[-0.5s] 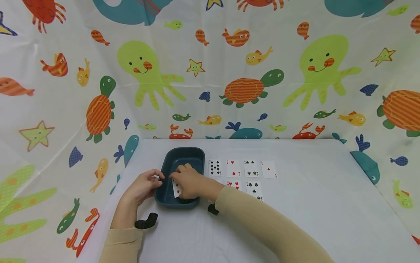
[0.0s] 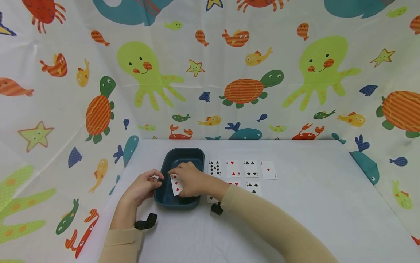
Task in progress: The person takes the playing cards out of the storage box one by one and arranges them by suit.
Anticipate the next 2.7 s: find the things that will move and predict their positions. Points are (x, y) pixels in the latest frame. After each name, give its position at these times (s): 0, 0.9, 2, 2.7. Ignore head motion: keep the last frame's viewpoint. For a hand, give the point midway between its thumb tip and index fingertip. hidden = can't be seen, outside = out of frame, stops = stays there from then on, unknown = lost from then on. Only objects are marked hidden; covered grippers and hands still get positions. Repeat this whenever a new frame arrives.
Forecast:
red diamonds playing card: (178, 184) (208, 177) (255, 185) (273, 193)
right hand: (168, 185) (199, 176) (246, 184) (265, 194)

